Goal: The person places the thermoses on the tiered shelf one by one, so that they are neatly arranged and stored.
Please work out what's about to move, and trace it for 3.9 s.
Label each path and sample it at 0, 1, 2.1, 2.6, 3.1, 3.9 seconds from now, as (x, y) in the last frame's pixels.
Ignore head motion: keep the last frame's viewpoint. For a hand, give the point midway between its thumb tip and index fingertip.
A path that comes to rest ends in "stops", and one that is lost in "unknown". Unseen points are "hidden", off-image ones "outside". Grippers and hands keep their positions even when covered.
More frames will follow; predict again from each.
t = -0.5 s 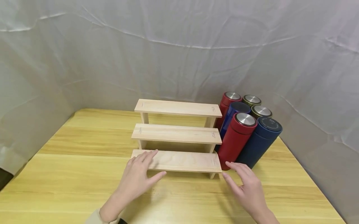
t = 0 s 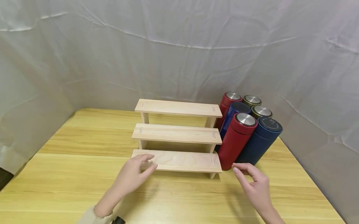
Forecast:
left hand: (156, 160) (139, 151) (140, 156) stops
right hand: (234, 168) (256, 169) (269, 155) (262, 150) (259, 148) (259, 150)

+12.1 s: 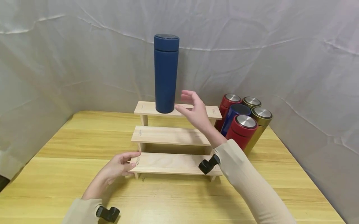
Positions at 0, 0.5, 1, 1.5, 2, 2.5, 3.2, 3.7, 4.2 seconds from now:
matte red thermos: (240, 135) (240, 135) (240, 135) (240, 135) (240, 135) (240, 135) (240, 135) (240, 135) (239, 144)
right hand: (179, 99) (185, 107) (194, 121) (204, 133) (221, 143) (235, 152) (250, 147) (246, 141) (241, 143)

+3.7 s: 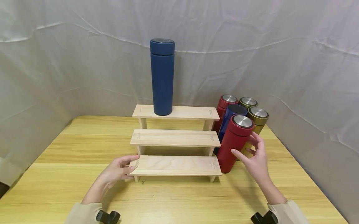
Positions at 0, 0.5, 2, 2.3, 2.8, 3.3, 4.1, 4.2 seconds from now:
matte red thermos: (234, 143) (235, 143) (235, 143) (237, 141) (240, 136) (243, 129) (239, 114) (239, 111)
right hand: (244, 141) (239, 143) (237, 144) (240, 142) (245, 137) (245, 127) (241, 110) (240, 107)

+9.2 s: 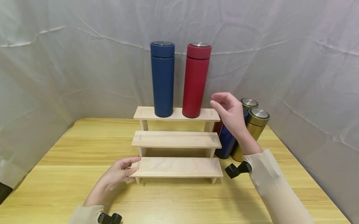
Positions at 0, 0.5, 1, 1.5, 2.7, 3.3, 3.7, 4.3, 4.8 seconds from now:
right hand: (214, 100) (224, 111) (234, 122) (247, 129) (262, 117) (259, 119) (257, 121) (259, 122) (262, 123)

